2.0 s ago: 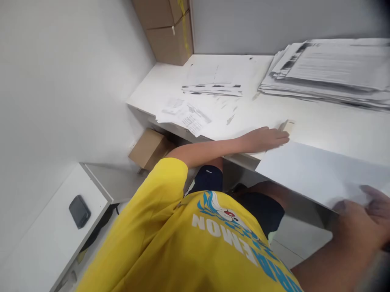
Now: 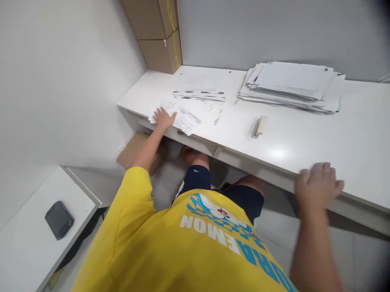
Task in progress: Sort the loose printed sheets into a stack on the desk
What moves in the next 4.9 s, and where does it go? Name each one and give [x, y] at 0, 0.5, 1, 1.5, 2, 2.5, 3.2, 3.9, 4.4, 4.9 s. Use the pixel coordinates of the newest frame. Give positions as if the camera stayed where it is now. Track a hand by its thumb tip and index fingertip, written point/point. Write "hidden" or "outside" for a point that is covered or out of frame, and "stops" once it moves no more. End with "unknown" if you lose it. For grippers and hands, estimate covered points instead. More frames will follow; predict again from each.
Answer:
printed sheets with table and stamp: [178, 118] [191, 116] [195, 115] [206, 118] [220, 126] [250, 131] [236, 138] [233, 143] [262, 136] [271, 127]
left hand: [182, 114]/[168, 106] [187, 120]/[180, 107] [187, 120]/[186, 112] [201, 128]/[199, 124] [207, 135]/[202, 128] [224, 153]/[223, 140] [201, 146]/[213, 135] [206, 148]/[214, 139] [214, 133]/[213, 135] [231, 122]/[220, 127]
right hand: [294, 172]/[303, 162] [205, 180]/[203, 174] [209, 183]/[208, 188] [213, 176]/[208, 176] [220, 143]/[212, 140] [235, 145]/[231, 141] [246, 156]/[245, 154] [238, 156]/[240, 151] [269, 153]/[273, 148] [284, 143]/[277, 145]

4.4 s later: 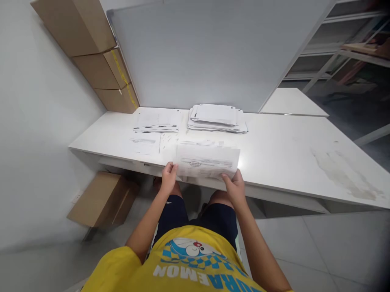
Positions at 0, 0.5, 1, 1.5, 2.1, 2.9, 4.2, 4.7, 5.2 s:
printed sheets with table and stamp: [207, 161] [213, 152] [223, 148] [215, 152] [217, 153] [210, 152] [228, 171] [223, 166] [229, 162]
printed form sheets: hidden hidden hidden hidden [151, 134] [140, 138] stops
left hand: [176, 163]/[176, 165] [188, 151]/[181, 157] [183, 148]/[186, 150] [187, 152]/[183, 160] [138, 147]/[141, 151] [188, 149]/[187, 148] [206, 159]/[205, 149] [205, 158]/[207, 146] [206, 159]/[210, 148]
right hand: [222, 172]/[224, 167] [230, 161]/[227, 163] [236, 161]/[234, 161] [232, 163]/[230, 165] [230, 164]/[229, 165] [227, 168]/[227, 164] [248, 183]/[249, 176] [250, 178]/[248, 168] [255, 173]/[252, 164]

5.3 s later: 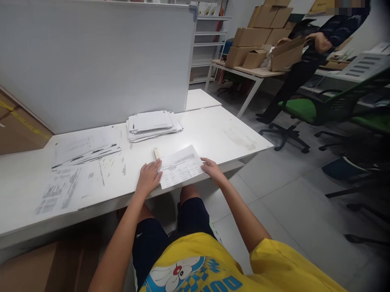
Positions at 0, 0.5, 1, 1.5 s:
left hand: [160, 172]/[161, 162] [159, 170]/[163, 162] [162, 170]/[159, 156] [160, 168]/[153, 157]
right hand: [201, 167]/[197, 160] [199, 161]/[193, 156] [194, 163]/[191, 161] [194, 160]/[192, 158]

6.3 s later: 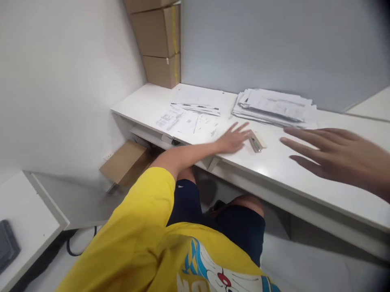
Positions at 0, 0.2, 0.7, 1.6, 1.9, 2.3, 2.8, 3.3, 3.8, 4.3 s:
cream stapler: [257, 141] [255, 140] [255, 136] [251, 135] [253, 136] [252, 138] [252, 137] [254, 135] [255, 135] [258, 130]
printed form sheets: [172, 120] [172, 120] [172, 120] [194, 121] [200, 117] [195, 122] [195, 116] stops
left hand: [240, 145]/[252, 136] [212, 123]/[215, 112] [192, 116]/[187, 116] [190, 124]/[181, 118] [188, 122]/[182, 118] [187, 125]/[175, 118] [183, 122]/[178, 116] [186, 121]/[177, 114] [184, 122]/[178, 115] [184, 120]/[182, 113]
right hand: [289, 165]/[276, 145] [260, 161]/[257, 142] [257, 159]/[255, 140] [255, 158]/[254, 141] [255, 157]/[255, 143] [257, 159]/[256, 145] [257, 159]/[257, 145] [259, 155]/[258, 142] [264, 153]/[262, 142] [197, 149]/[203, 136]

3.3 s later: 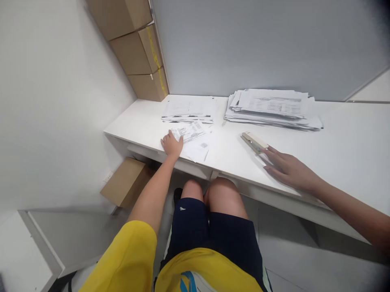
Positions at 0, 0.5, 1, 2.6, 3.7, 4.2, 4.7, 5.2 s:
printed form sheets: [190, 132] [189, 131] [190, 130] [227, 188] [278, 167] [306, 166] [298, 162] [302, 161]
right hand: [265, 165]/[261, 150] [270, 163]/[266, 150] [194, 166]/[200, 151] [262, 206]/[248, 187] [298, 181]/[304, 177] [338, 178]/[337, 173] [342, 170]/[337, 165] [345, 169]/[342, 163]

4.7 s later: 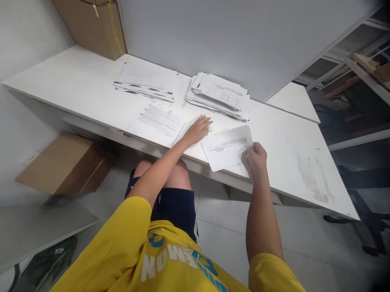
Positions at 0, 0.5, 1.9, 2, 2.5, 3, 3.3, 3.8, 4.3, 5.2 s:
cream stapler: [207, 127] [205, 127] [203, 119] [204, 117] [204, 117] [205, 117] [203, 119] [203, 119] [203, 121] [203, 128]
printed form sheets: [228, 147] [230, 146] [234, 141] [233, 141] [233, 141] [232, 142] [279, 129] [231, 87] [222, 92] [222, 92]
printed text sheets: [160, 122] [160, 122] [160, 122] [160, 122] [160, 122] [160, 122] [160, 122] [160, 122] [160, 122] [178, 164]
left hand: [207, 127]/[214, 123] [210, 131]/[215, 123] [208, 132]/[214, 120] [210, 133]/[215, 119] [208, 132]/[215, 119] [207, 130]/[213, 119] [206, 132]/[210, 122] [206, 134]/[210, 125] [206, 133]/[210, 124] [172, 180]/[173, 182]
right hand: [248, 153]/[247, 149] [250, 152]/[249, 148] [254, 151]/[253, 149] [254, 151]/[254, 148] [253, 150]/[254, 148] [251, 148]/[252, 146] [275, 151]/[279, 152] [240, 98]/[245, 96] unknown

